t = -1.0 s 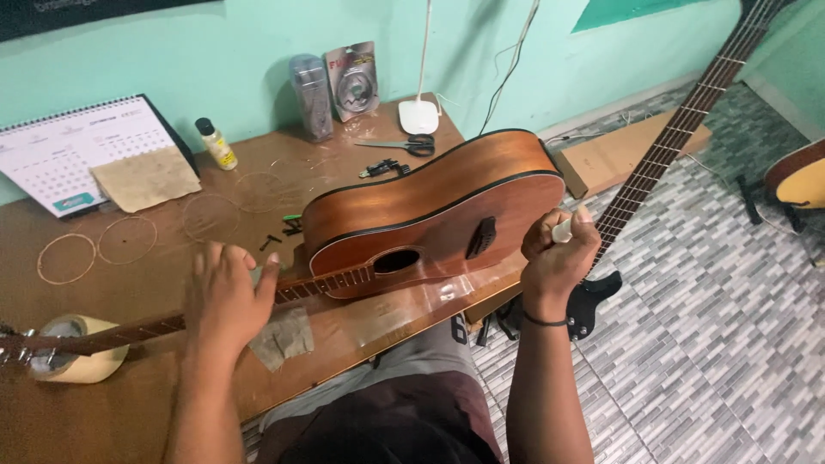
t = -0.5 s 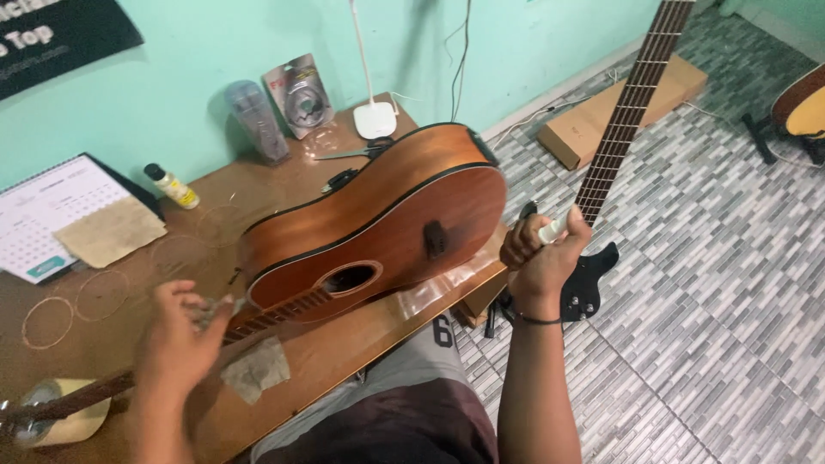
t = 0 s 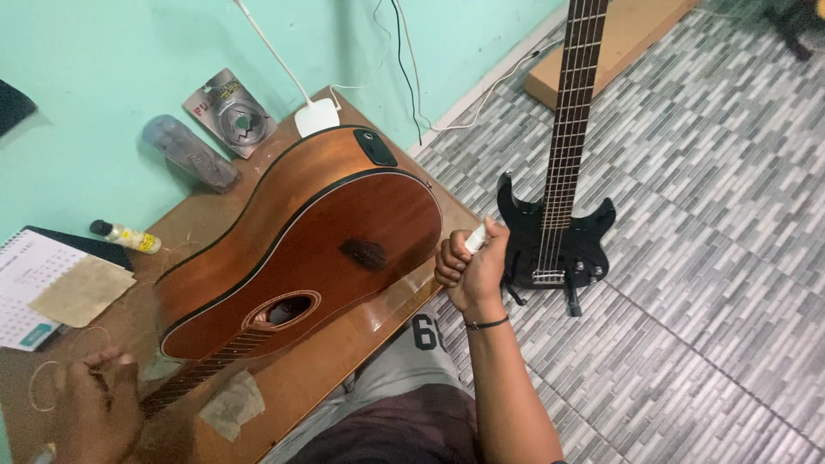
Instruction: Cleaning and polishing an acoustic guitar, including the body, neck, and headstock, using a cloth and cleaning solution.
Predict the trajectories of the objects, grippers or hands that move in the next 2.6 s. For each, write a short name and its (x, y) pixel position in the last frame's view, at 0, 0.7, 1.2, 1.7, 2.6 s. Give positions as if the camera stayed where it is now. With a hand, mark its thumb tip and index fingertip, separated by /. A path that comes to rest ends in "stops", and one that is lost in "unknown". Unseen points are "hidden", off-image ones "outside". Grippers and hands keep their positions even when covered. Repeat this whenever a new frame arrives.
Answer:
small white bottle: (476, 240) (491, 215) (265, 389) (146, 444) outside
left hand: (127, 360)/(115, 360) (149, 375)/(120, 373) outside outside outside
right hand: (488, 219)/(468, 259) (500, 192)/(483, 234) (257, 388)/(276, 407) (129, 431)/(158, 461) (4, 397)/(15, 391)

